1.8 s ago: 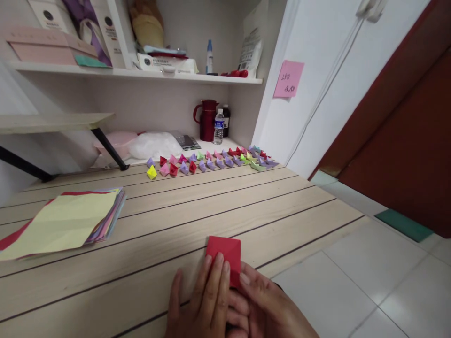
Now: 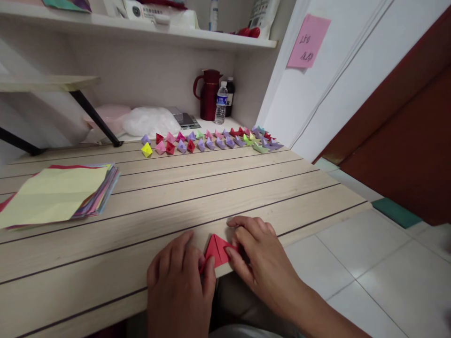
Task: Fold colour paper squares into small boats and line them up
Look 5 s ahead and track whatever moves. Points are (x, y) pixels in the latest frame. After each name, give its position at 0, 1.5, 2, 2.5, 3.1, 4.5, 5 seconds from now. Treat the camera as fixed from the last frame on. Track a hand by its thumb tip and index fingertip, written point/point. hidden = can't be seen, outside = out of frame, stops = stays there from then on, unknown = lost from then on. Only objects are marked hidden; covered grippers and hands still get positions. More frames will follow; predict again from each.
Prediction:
red folded origami paper: (216, 253) (215, 250) (212, 255) (233, 214) (194, 164) (197, 167) (195, 164)
right hand: (231, 246)/(234, 249) (241, 283)/(220, 258) (236, 278)/(219, 257) (230, 219)/(235, 227) (189, 165)/(196, 169) (194, 160)/(203, 172) (197, 154)/(202, 168)

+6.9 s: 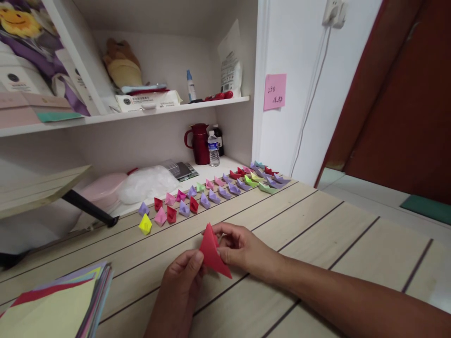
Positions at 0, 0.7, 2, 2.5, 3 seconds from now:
red folded origami paper: (212, 253) (228, 297) outside outside outside
left hand: (204, 251)/(207, 258) (218, 291)/(215, 314) outside outside outside
right hand: (214, 259)/(206, 243) (228, 297)/(224, 291) outside outside outside

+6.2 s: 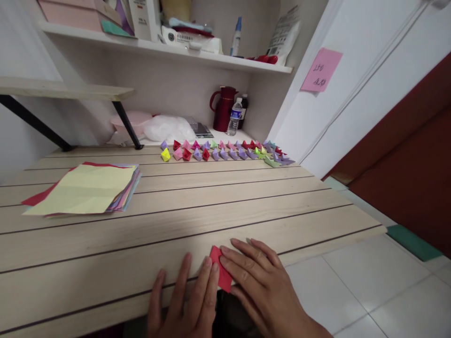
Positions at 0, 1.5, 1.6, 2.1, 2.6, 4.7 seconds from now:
red folded origami paper: (221, 269) (216, 270) (215, 270) (213, 268) (212, 269) (245, 274)
right hand: (235, 286)/(220, 261) (226, 254)/(229, 258) (225, 253)/(228, 256) (221, 253)/(230, 258) (219, 252)/(229, 257) (251, 309)/(233, 282)

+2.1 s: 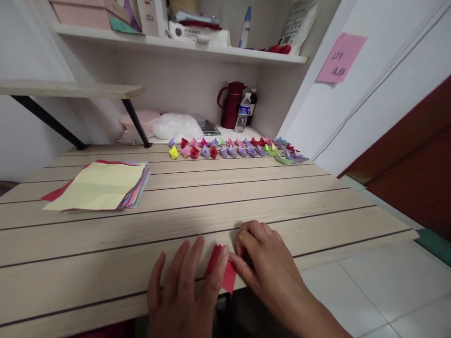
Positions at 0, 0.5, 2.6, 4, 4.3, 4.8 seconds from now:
red folded origami paper: (223, 269) (222, 268) (259, 277) (242, 272) (241, 269) (237, 261)
left hand: (205, 278)/(223, 253) (204, 287)/(218, 261) unknown
right hand: (232, 253)/(241, 259) (230, 252)/(240, 258) (268, 316)/(246, 285) (260, 284)/(245, 264) (257, 276)/(250, 272) (245, 257)/(250, 262)

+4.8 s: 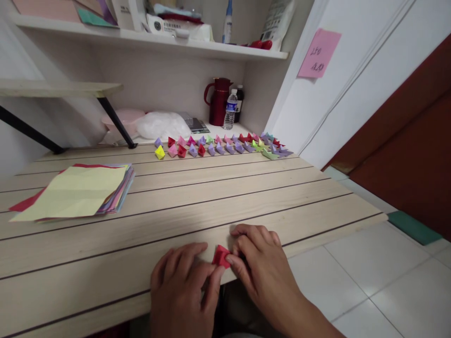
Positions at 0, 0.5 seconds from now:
left hand: (214, 270)/(214, 273) (213, 261)/(207, 260)

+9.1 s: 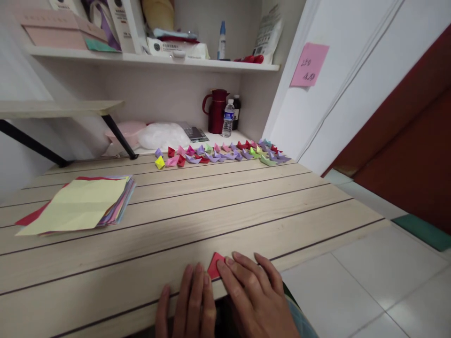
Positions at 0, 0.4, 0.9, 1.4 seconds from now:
red folded origami paper: (215, 268) (220, 280) (219, 283) (238, 210)
left hand: (199, 307)/(209, 277) (201, 312)/(212, 288) (197, 317)/(212, 290) (201, 227)/(196, 214)
right hand: (234, 294)/(219, 265) (235, 289)/(227, 287) (238, 290)/(225, 276) (236, 215)/(239, 220)

